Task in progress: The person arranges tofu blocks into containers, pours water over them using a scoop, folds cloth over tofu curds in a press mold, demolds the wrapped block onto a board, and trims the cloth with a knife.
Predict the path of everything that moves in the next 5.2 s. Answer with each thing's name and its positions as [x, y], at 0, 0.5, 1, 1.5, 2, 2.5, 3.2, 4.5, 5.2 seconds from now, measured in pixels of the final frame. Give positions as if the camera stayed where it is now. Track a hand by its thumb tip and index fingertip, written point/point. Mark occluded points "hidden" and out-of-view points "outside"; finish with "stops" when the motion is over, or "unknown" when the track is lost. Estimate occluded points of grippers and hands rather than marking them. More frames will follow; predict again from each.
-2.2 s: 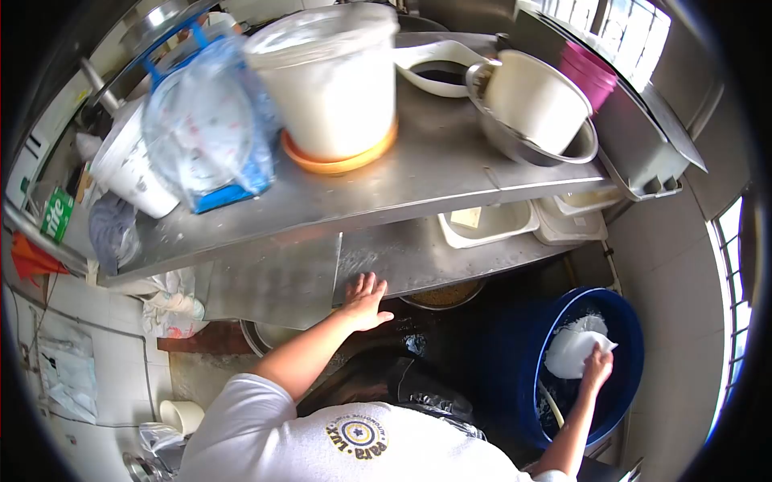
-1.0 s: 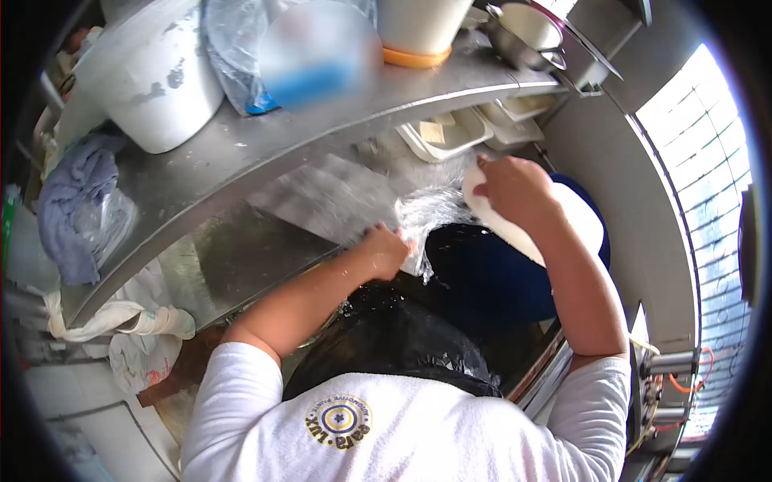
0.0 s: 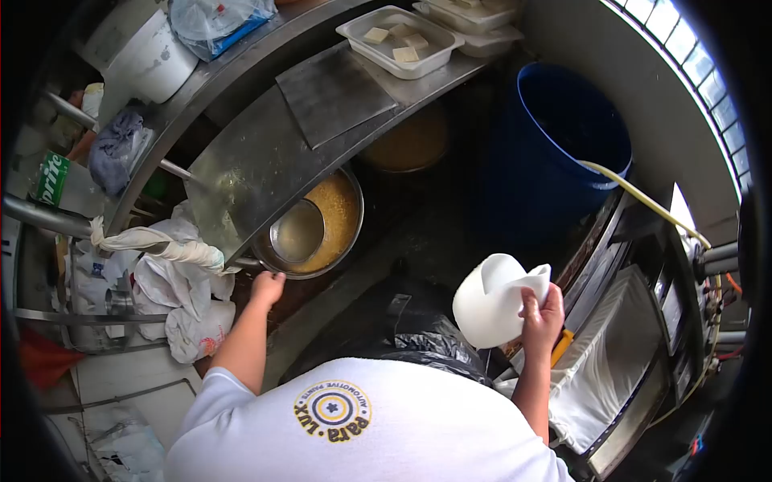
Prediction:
white plastic jug scoop: [497, 301] [467, 312] [449, 369] [688, 355] hidden hidden hidden hidden hidden
white cheesecloth: hidden hidden [627, 422] [627, 422] [627, 422] [627, 422] [625, 421] [617, 439] [608, 426]
left hand: [283, 276]/[275, 277] [350, 312]/[344, 299] [376, 326]/[376, 314] [415, 378]/[415, 364] [479, 466]/[481, 457] outside [605, 451]/[614, 440] outside [598, 450]/[597, 437]
right hand: [526, 288]/[535, 287] [473, 335]/[488, 322] [452, 391]/[467, 384] [507, 461]/[529, 458] outside outside [607, 455]/[626, 447] [591, 479]/[596, 475] [634, 431]/[636, 426]

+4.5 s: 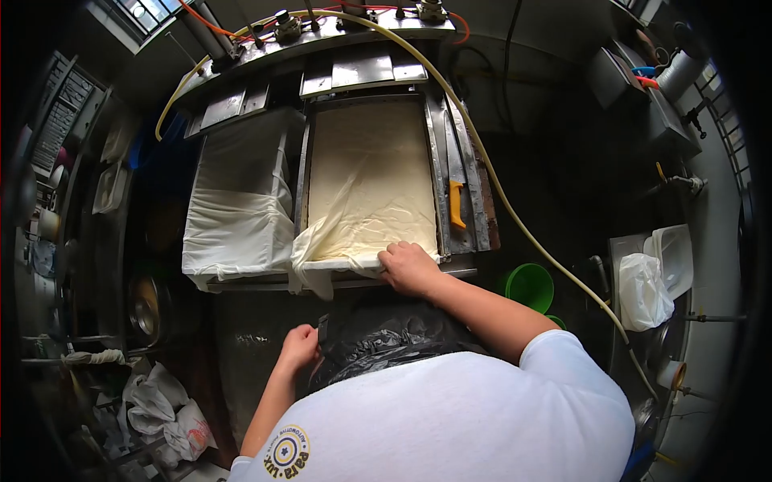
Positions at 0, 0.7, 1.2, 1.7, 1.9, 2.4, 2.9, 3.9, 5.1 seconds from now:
white cheesecloth: [362, 205] [380, 206] [378, 192] [358, 213] [344, 199] [379, 184] [386, 192] [377, 177] [382, 196]
left hand: [320, 330]/[318, 341] [319, 242]/[307, 235] [320, 243]/[312, 236] [324, 239]/[319, 239] [287, 245]/[286, 255] [298, 258]/[294, 265] [319, 200]/[303, 198] [278, 123]/[276, 124] [315, 129]/[306, 133]
right hand: [385, 275]/[389, 263] [388, 171]/[394, 164] [369, 95]/[366, 99] [362, 279]/[363, 278] [337, 299]/[339, 293] [521, 268]/[530, 264] [441, 204]/[453, 198] [435, 91]/[437, 94] [463, 105]/[464, 109]

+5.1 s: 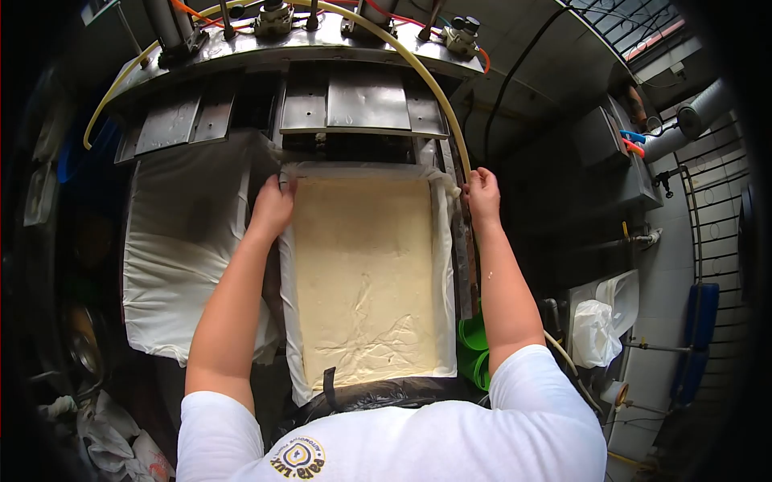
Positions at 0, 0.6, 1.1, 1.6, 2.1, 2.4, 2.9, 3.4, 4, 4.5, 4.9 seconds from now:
perforated metal tofu mold: [367, 277] [367, 277] [367, 277] [367, 277] [367, 277] [367, 277] [367, 277] [367, 277] [368, 257] [368, 267] [365, 252]
white cheesecloth: [367, 265] [372, 284] [378, 293] [391, 316] [389, 324] [379, 299] [364, 255] [364, 260] [371, 262] [372, 285] [331, 322]
large tofu slab: [365, 280] [365, 280] [365, 280] [365, 280] [365, 280] [365, 280] [365, 280] [365, 280] [365, 260] [368, 268] [366, 252]
left hand: [291, 177]/[276, 175] [271, 244]/[254, 248] [295, 308]/[285, 316] [361, 403]/[355, 377] [342, 408]/[340, 404] [324, 348]/[312, 344] [310, 143]/[307, 140] [286, 133]/[287, 136] [305, 350]/[295, 335] [323, 411]/[309, 390] [275, 427]/[274, 418]
right hand: [474, 170]/[471, 170] [490, 217]/[494, 225] [457, 314]/[452, 316] [443, 378]/[447, 356] [443, 397]/[443, 390] [448, 318]/[448, 309] [403, 141]/[407, 132] [424, 137]/[424, 133] [443, 341]/[441, 318] [440, 378]/[432, 348] [429, 372]/[432, 364]

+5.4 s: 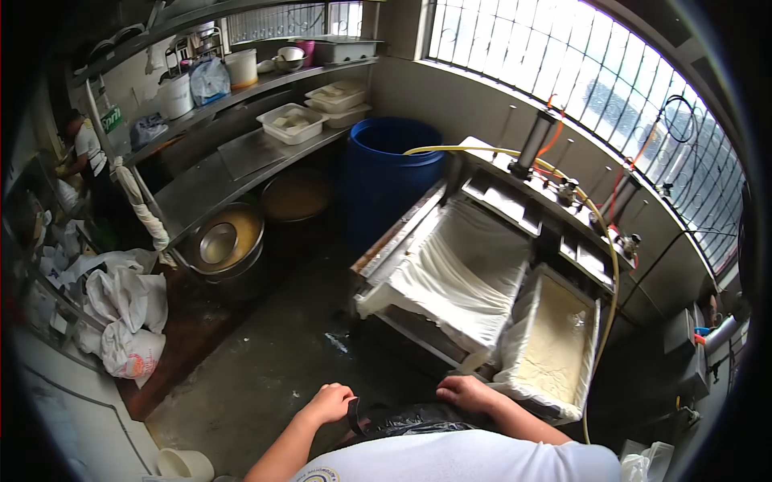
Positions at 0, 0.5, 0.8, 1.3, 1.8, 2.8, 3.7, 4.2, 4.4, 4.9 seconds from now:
flat steel plate: [251, 154] [251, 154] [251, 154] [251, 154] [251, 154] [440, 290] [567, 377] [565, 341] [565, 341] [550, 359]
perforated metal tofu mold: [555, 343] [555, 343] [555, 343] [555, 343] [555, 343] [555, 343] [555, 343] [555, 343] [553, 346] [540, 363]
left hand: [355, 400]/[351, 399] [279, 311]/[277, 311] [253, 273]/[249, 276] [244, 189]/[236, 178] [249, 187]/[246, 176] [392, 154]/[410, 164] [533, 369]/[520, 371] [531, 353]/[518, 351] [541, 326]/[533, 310] [530, 331]/[518, 331]
right hand: [438, 393]/[439, 390] [311, 293]/[305, 277] [289, 233]/[290, 226] [296, 221]/[305, 220] [294, 241]/[308, 246] [417, 397]/[417, 396] [593, 401]/[592, 400] [597, 362]/[603, 358] [594, 348]/[595, 346] [581, 377]/[580, 378]

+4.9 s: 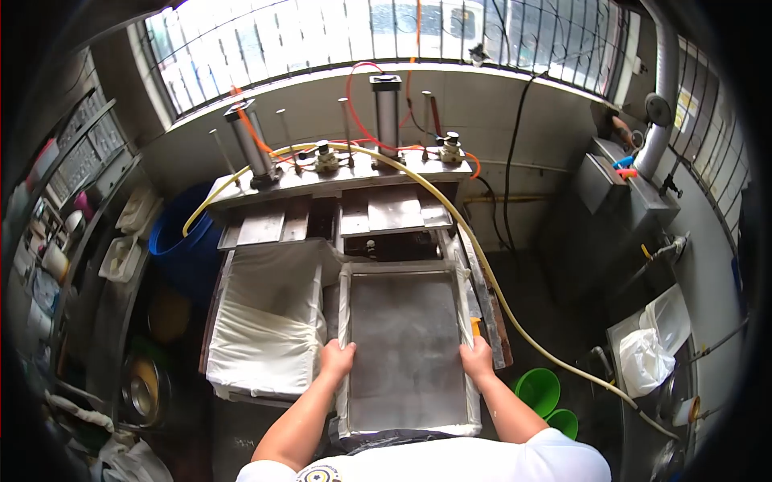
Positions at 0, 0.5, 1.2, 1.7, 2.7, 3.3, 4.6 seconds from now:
flat steel plate: [407, 352] [313, 393] [139, 403] [121, 376] [108, 340] [111, 321] [95, 320]
perforated metal tofu mold: [407, 354] [340, 376] [152, 399] [130, 379] [120, 343] [123, 324] [106, 323]
white cheesecloth: [407, 354] [338, 377] [152, 399] [131, 379] [120, 344] [126, 327] [110, 328]
left hand: [353, 345]/[343, 349] [255, 421]/[255, 423] [144, 447]/[147, 449] [120, 409]/[123, 415] [108, 372]/[107, 376] [107, 345]/[113, 353] [105, 343]/[103, 342]
right hand: [465, 346]/[468, 343] [398, 408]/[411, 399] [159, 383]/[164, 377] [123, 345]/[125, 340] [119, 320]/[121, 313] [123, 290]/[127, 301] [118, 288]/[128, 290]

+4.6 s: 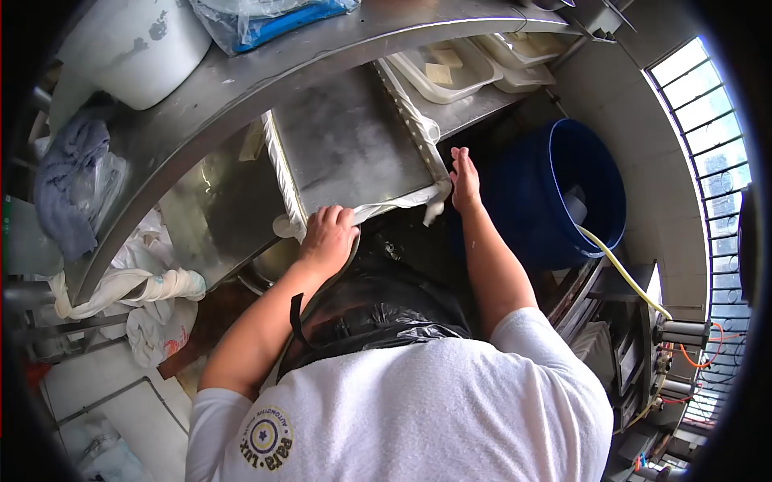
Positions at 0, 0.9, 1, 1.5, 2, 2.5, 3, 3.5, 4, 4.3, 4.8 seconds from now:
flat steel plate: [350, 139] [344, 147] [340, 146] [275, 233] [240, 290] [240, 289] [226, 283] [210, 294] [203, 277] [198, 254] [208, 252]
perforated metal tofu mold: [352, 145] [358, 151] [356, 149] [268, 186] [223, 220] [215, 228] [218, 231] [293, 193] [402, 148] [417, 146] [430, 146]
white cheesecloth: [356, 163] [367, 173] [368, 176] [241, 225] [208, 255] [199, 258] [206, 247] [274, 209] [382, 159] [398, 156] [416, 153]
large tofu slab: hidden hidden hidden hidden [239, 290] [234, 288] [228, 280] [227, 259] [251, 231] [261, 225] [261, 185]
left hand: [354, 227]/[351, 221] [322, 223]/[304, 219] [323, 220]/[300, 212] [222, 254]/[246, 223] [246, 279]/[260, 264] [250, 278]/[263, 265] [250, 280]/[260, 273] [226, 297]/[235, 293] [227, 297]/[235, 295] [220, 271]/[210, 271] [321, 124]/[343, 131]
right hand: [465, 149]/[455, 150] [425, 146]/[437, 131] [413, 136]/[435, 115] [283, 269]/[255, 273] [279, 287]/[239, 288] [270, 292]/[239, 279] [274, 277]/[247, 246] [333, 223]/[385, 153] [503, 139]/[493, 131] [510, 132]/[499, 126] [524, 145]/[519, 138]

